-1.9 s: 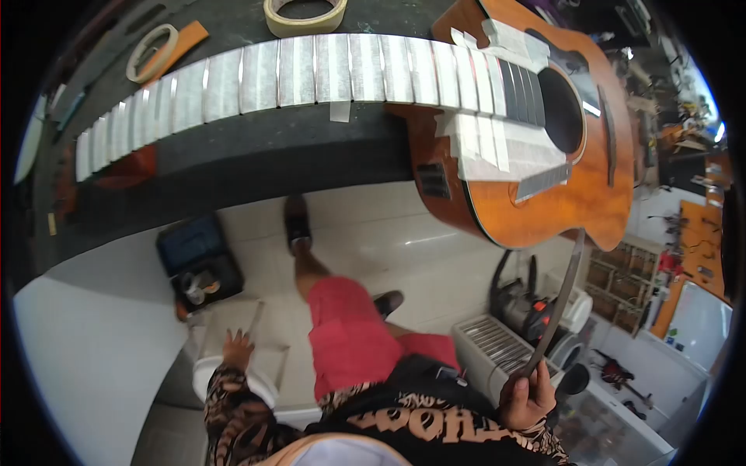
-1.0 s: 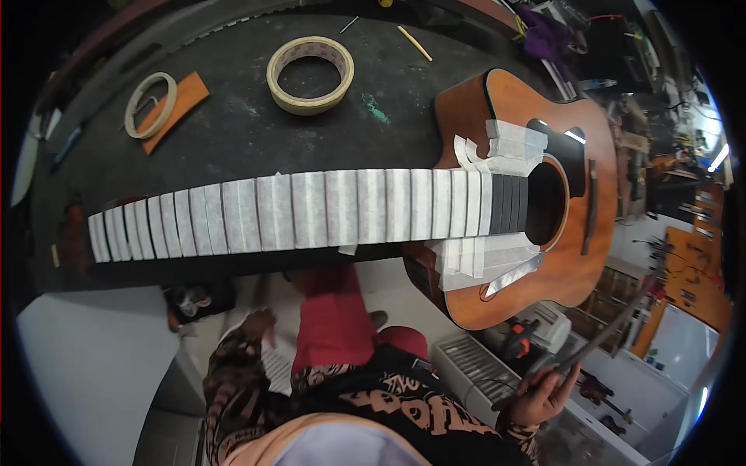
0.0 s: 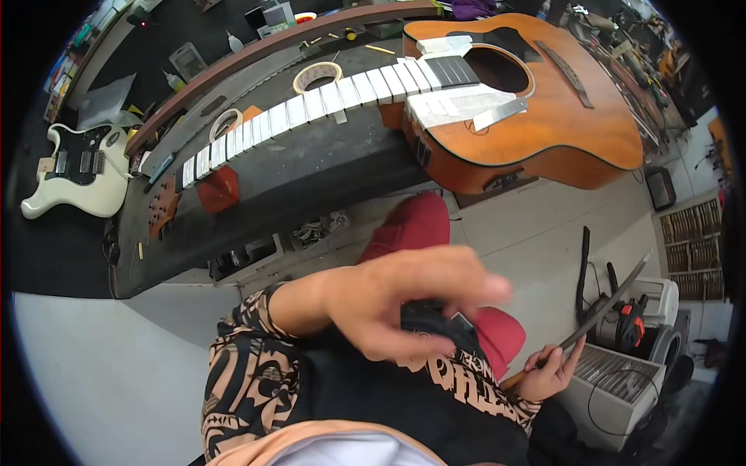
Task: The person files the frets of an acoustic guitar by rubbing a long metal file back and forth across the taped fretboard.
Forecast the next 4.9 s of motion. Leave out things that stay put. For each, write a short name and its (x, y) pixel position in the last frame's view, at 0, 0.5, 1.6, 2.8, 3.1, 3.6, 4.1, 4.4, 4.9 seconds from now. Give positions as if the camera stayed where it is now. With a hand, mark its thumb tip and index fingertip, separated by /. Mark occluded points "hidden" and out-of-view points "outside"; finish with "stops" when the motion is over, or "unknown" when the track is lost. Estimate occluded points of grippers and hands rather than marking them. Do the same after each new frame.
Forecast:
long metal file with wooden handle: (592, 322) (590, 295) (425, 175) (373, 97) (399, 191) (393, 171) (387, 154) (366, 77) (368, 76)
left hand: (447, 347)/(507, 297) (377, 388)/(373, 388) (314, 121)/(321, 96) (320, 134)/(325, 100) (318, 136)/(322, 100) (319, 136)/(324, 100) (317, 128)/(327, 99) (319, 134)/(325, 100) (324, 112)/(334, 94)
right hand: (561, 349)/(584, 335) (544, 349)/(573, 328) (462, 260)/(459, 208) (394, 163)/(395, 117) (431, 278)/(425, 216) (428, 253)/(421, 192) (421, 231)/(413, 175) (385, 128)/(382, 93) (390, 129)/(388, 93)

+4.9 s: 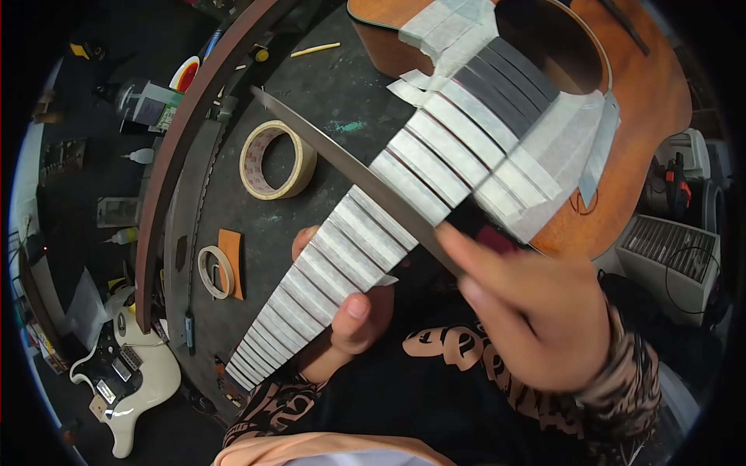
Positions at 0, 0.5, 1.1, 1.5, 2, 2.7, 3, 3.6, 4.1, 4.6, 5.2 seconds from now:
long metal file with wooden handle: (375, 186) (384, 195) (359, 171) (552, 209) (509, 261) (519, 248) (531, 246) (469, 235) (467, 246) (481, 257) (481, 259)
left hand: (357, 301)/(326, 217) (356, 307)/(313, 219) (353, 303)/(305, 225) (363, 319)/(306, 225) (369, 290)/(302, 203) (378, 269)/(333, 205) (380, 274)/(369, 227) (378, 296)/(381, 247) (391, 275)/(378, 227) (394, 289)/(389, 239) (397, 282)/(388, 236)
right hand: (478, 292)/(449, 231) (490, 310)/(461, 246) (480, 294)/(450, 227) (624, 356)/(617, 292) (602, 350)/(581, 306) (580, 350)/(564, 309) (571, 366)/(563, 315) (492, 298)/(490, 218) (432, 251)/(431, 174) (463, 269)/(458, 190) (472, 287)/(471, 204)

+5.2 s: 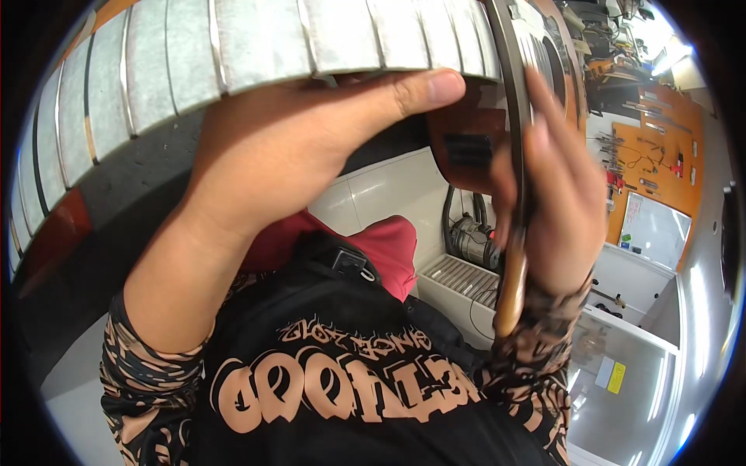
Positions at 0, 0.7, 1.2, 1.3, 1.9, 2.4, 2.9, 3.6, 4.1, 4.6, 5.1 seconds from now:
long metal file with wooden handle: (520, 134) (532, 133) (519, 143) (531, 150) (545, 162) (486, 186) (469, 173) (483, 203) (470, 200) (443, 139) (433, 215)
left hand: (447, 96)/(423, 58) (439, 91)/(419, 51) (402, 57)/(395, 27) (401, 60)/(395, 30) (408, 79)/(390, 40) (327, 71)/outside (427, 81)/outside (498, 100)/outside (485, 91)/outside (415, 108)/(386, 41) (418, 122)/(362, 37)
right hand: (542, 142)/(515, 92) (555, 104)/(520, 68) (539, 134)/(513, 83) (561, 131)/(522, 78) (573, 143)/(534, 92) (540, 303)/(527, 247) (540, 275)/(528, 237) (532, 324)/(536, 284) (522, 333)/(534, 295) (514, 307)/(529, 252) (500, 349)/(521, 312)

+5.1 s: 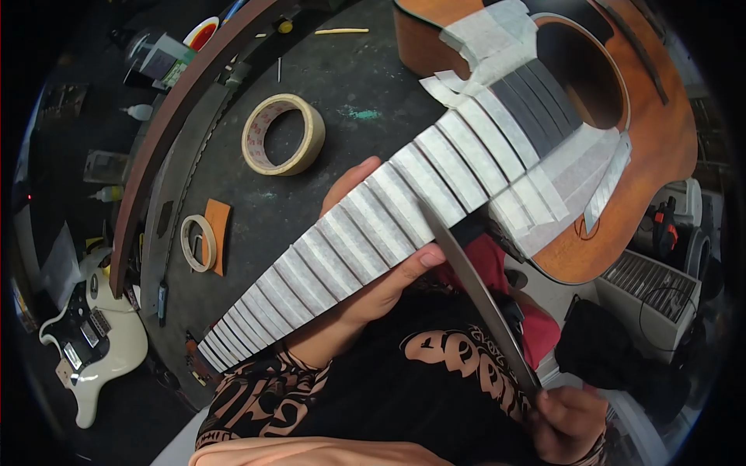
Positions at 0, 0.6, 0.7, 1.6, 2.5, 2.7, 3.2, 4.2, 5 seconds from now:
long metal file with wooden handle: (485, 303) (472, 294) (434, 227) (454, 252) (416, 200) (446, 237) (427, 180) (490, 303) (422, 204)
left hand: (434, 253)/(381, 181) (440, 261)/(355, 157) (420, 259)/(364, 175) (424, 260)/(376, 181) (442, 266)/(380, 167) (444, 267)/(372, 162) (439, 261)/(369, 159) (435, 247)/(358, 157) (414, 239)/(378, 190)
right hand: (537, 413)/(538, 393) (533, 412)/(537, 386) (507, 350)/(498, 301) (535, 383)/(531, 353) (496, 327)/(481, 269) (527, 366)/(519, 323) (500, 280)/(482, 215) (541, 411)/(542, 387) (485, 289)/(456, 236)

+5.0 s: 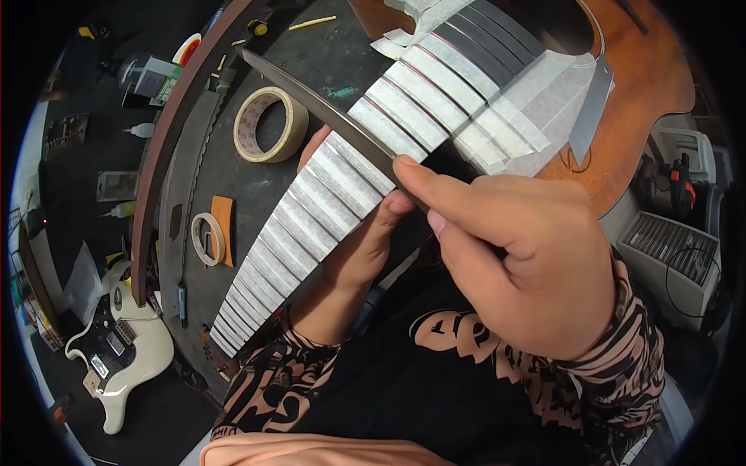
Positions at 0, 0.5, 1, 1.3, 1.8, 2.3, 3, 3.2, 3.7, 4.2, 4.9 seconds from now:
long metal file with wooden handle: (373, 149) (394, 168) (446, 215) (372, 154) (352, 137) (387, 170) (342, 124) (467, 116) (556, 171) (544, 186) (509, 228)
left hand: (402, 203)/(366, 163) (350, 200)/(342, 152) (403, 215)/(344, 136) (379, 224)/(384, 162) (394, 184)/(363, 130) (416, 212)/(373, 146) (409, 209)/(350, 130) (410, 212)/(334, 127) (414, 218)/(332, 130) (412, 209)/(328, 125) (406, 193)/(336, 123)
right hand: (463, 234)/(412, 174) (505, 284)/(470, 236) (539, 356)/(526, 323) (487, 259)/(443, 198) (450, 218)/(396, 164) (479, 278)/(439, 217) (420, 192)/(373, 139) (552, 255)/(532, 184) (608, 349)/(614, 282) (592, 363)/(596, 303) (573, 362)/(566, 314)

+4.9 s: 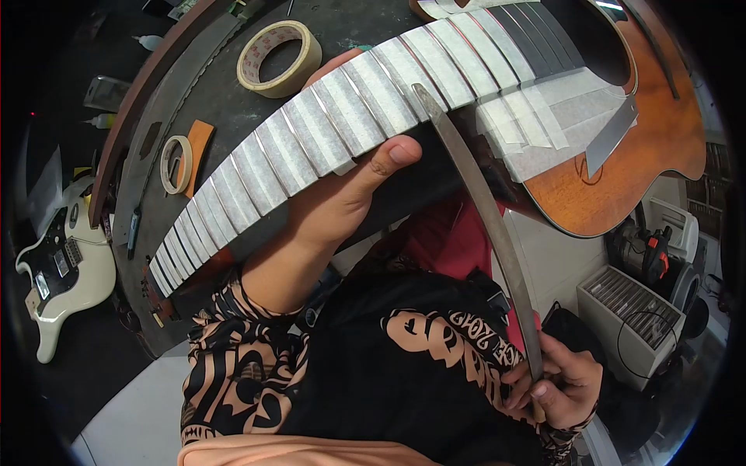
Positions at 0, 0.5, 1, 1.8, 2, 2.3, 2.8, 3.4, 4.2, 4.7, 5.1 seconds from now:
long metal file with wooden handle: (497, 227) (501, 235) (515, 227) (472, 168) (428, 127) (497, 218) (412, 117) (438, 145) (419, 122) (430, 131) (550, 182)
left hand: (415, 144)/(358, 62) (411, 156)/(358, 65) (325, 177)/(300, 100) (314, 184)/(308, 108) (315, 178)/(306, 106) (315, 181)/(303, 105) (319, 171)/(309, 103) (306, 168)/(320, 116) (310, 170)/(310, 107) (314, 177)/(316, 106) (353, 209)/(354, 121)
right hand: (535, 381)/(537, 329) (540, 396)/(535, 352) (532, 388)/(534, 346) (506, 353)/(509, 290) (484, 242)/(466, 157) (504, 398)/(516, 360) (461, 203)/(440, 121) (493, 270)/(480, 184) (486, 221)/(457, 129) (490, 256)/(474, 175) (555, 381)/(579, 337)

